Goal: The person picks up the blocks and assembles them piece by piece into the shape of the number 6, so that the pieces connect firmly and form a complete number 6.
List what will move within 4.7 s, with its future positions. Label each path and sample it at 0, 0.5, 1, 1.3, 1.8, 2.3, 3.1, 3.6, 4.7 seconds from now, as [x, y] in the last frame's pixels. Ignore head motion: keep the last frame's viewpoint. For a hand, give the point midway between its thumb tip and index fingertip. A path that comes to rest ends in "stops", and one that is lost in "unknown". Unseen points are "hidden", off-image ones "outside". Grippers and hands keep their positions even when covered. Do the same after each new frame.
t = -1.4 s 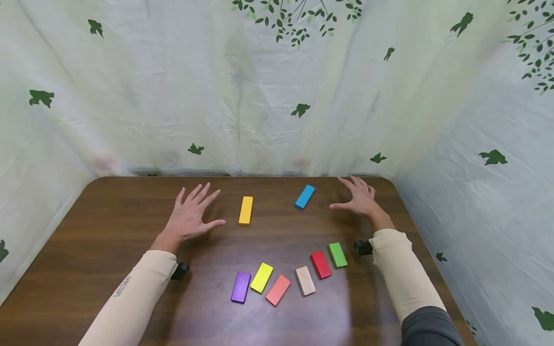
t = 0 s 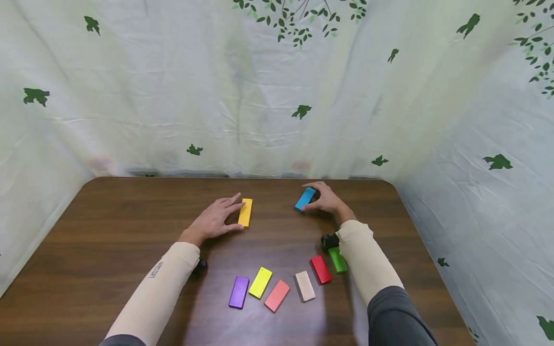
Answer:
blue block: [305, 199] [305, 199] [304, 200] [304, 200] [304, 200] [298, 199] [278, 195] [270, 193] [260, 190]
right hand: [294, 197] [294, 199] [294, 201] [293, 201] [294, 201] [288, 200] [269, 197] [262, 193] [252, 190]

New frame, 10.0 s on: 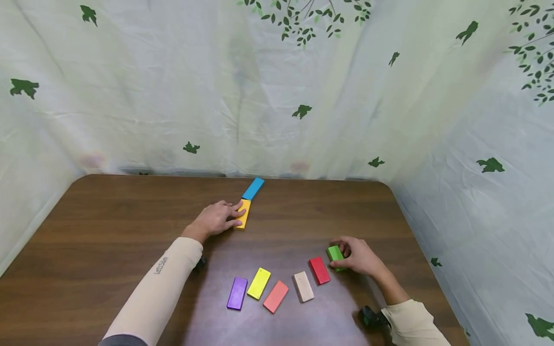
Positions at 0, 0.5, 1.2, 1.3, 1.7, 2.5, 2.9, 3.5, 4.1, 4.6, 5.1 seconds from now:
green block: [336, 257] [335, 252] [317, 238] [314, 236] [299, 232] [274, 234] [266, 235] [255, 236] [250, 236] stops
right hand: [322, 255] [322, 251] [304, 237] [301, 235] [287, 232] [262, 233] [253, 235] [244, 235] [239, 236] stops

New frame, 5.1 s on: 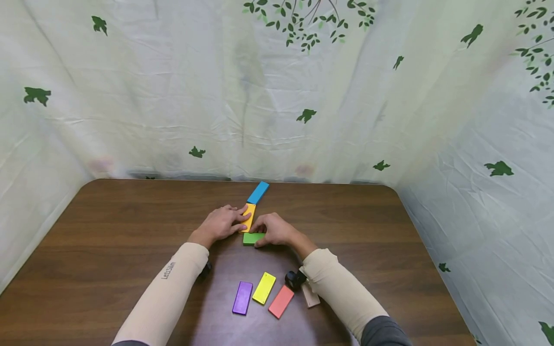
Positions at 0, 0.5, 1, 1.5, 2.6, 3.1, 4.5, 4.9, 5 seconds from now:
red block: [324, 275] [324, 275] [324, 275] [324, 275] [326, 272] [322, 265] [291, 243] [284, 240] [282, 239]
right hand: [244, 239] [244, 239] [261, 237] [291, 254] [310, 273] [309, 266] [279, 244] [273, 241] [271, 240]

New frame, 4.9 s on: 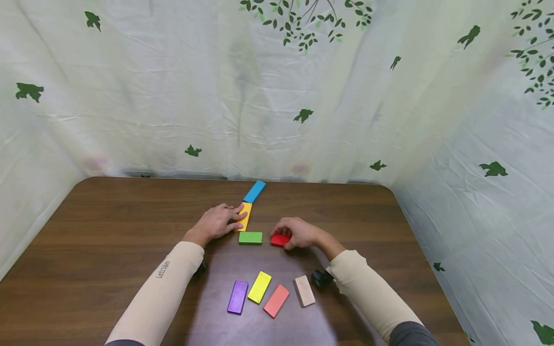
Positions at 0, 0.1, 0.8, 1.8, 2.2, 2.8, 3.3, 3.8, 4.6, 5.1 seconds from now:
beige wooden block: [304, 290] [304, 290] [304, 290] [304, 290] [304, 290] [304, 290] [304, 290] [305, 292] [305, 287] [302, 275]
right hand: [270, 241] [268, 240] [262, 239] [261, 239] [264, 239] [283, 256] [289, 281] [289, 291] [292, 287] [288, 275]

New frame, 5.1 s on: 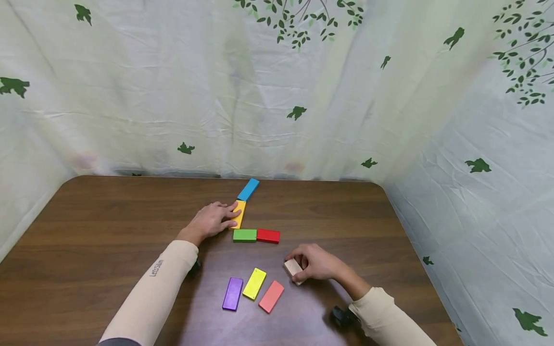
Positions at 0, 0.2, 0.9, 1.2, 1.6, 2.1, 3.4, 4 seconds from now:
beige wooden block: [294, 270] [292, 266] [289, 251] stops
right hand: [281, 270] [279, 265] [276, 250] [274, 246] [273, 245] [273, 245] [275, 244] [273, 264]

